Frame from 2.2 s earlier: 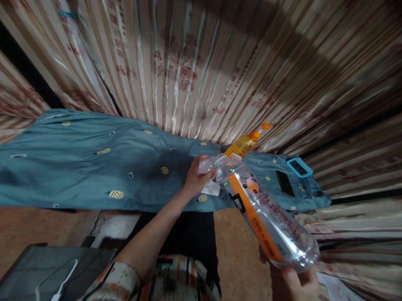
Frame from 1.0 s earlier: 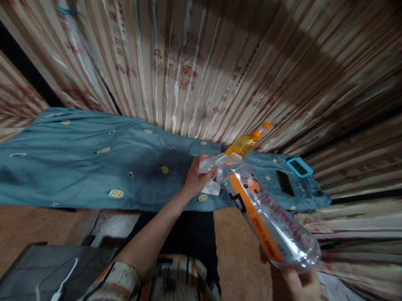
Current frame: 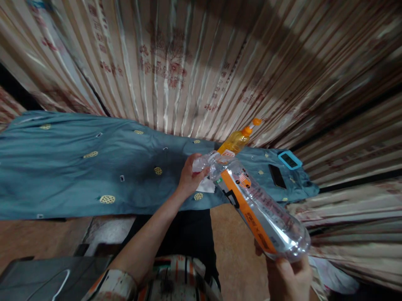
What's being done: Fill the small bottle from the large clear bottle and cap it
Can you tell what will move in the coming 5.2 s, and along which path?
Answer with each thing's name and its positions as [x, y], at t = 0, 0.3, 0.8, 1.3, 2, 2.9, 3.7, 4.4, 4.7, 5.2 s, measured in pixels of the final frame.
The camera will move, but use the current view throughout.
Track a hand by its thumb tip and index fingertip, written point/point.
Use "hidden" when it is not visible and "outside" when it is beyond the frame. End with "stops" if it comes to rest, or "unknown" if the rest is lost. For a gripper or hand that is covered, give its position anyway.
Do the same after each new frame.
right hand: [269, 242]/[283, 224] [270, 245]/[281, 225] [268, 245]/[276, 230] [273, 246]/[278, 228] [269, 249]/[277, 234] [267, 246]/[279, 230] [265, 246]/[279, 230] [265, 244]/[279, 230] [265, 245]/[280, 228] [264, 244]/[283, 223]

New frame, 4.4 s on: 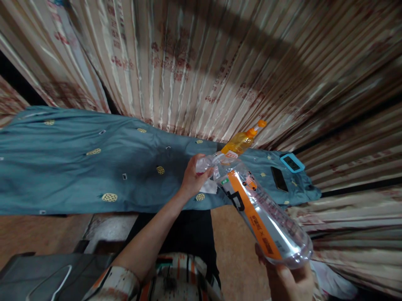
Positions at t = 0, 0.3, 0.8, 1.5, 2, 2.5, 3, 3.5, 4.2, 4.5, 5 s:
right hand: [268, 248]/[282, 233] [269, 249]/[283, 232] [268, 248]/[286, 227] [268, 247]/[281, 230] [268, 247]/[283, 229] [269, 248]/[283, 229] [268, 249]/[284, 230] [268, 248]/[283, 229] [269, 248]/[286, 228] stops

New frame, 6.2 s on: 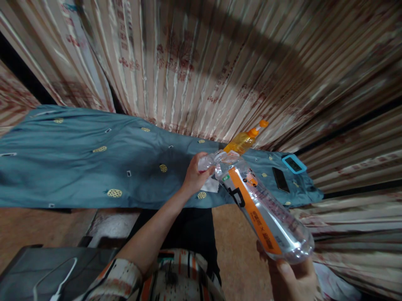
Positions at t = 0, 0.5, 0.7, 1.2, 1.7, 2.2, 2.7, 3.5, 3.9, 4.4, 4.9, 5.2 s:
right hand: [271, 244]/[290, 224] [269, 244]/[288, 224] [269, 244]/[287, 224] [271, 246]/[285, 225] [274, 249]/[286, 224] [273, 248]/[283, 225] [277, 247]/[285, 225] [279, 241]/[284, 219] [284, 241]/[284, 218] [287, 240]/[282, 223] [285, 241]/[284, 222] [283, 241]/[288, 228]

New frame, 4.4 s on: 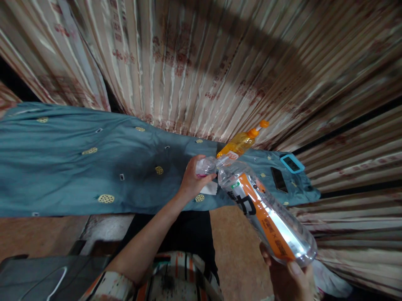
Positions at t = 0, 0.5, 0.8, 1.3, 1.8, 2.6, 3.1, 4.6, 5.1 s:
right hand: [289, 251]/[283, 230] [287, 252]/[284, 228] [285, 251]/[288, 235] [285, 253]/[291, 229] [286, 253]/[294, 232] [290, 254]/[296, 230] stops

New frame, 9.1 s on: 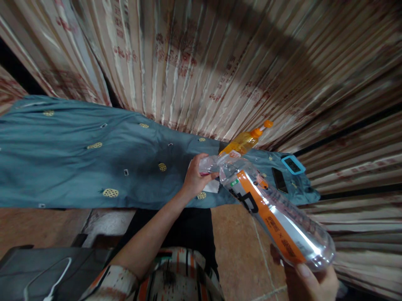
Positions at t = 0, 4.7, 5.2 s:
right hand: [294, 250]/[297, 225] [276, 253]/[294, 229] [276, 255]/[294, 228]

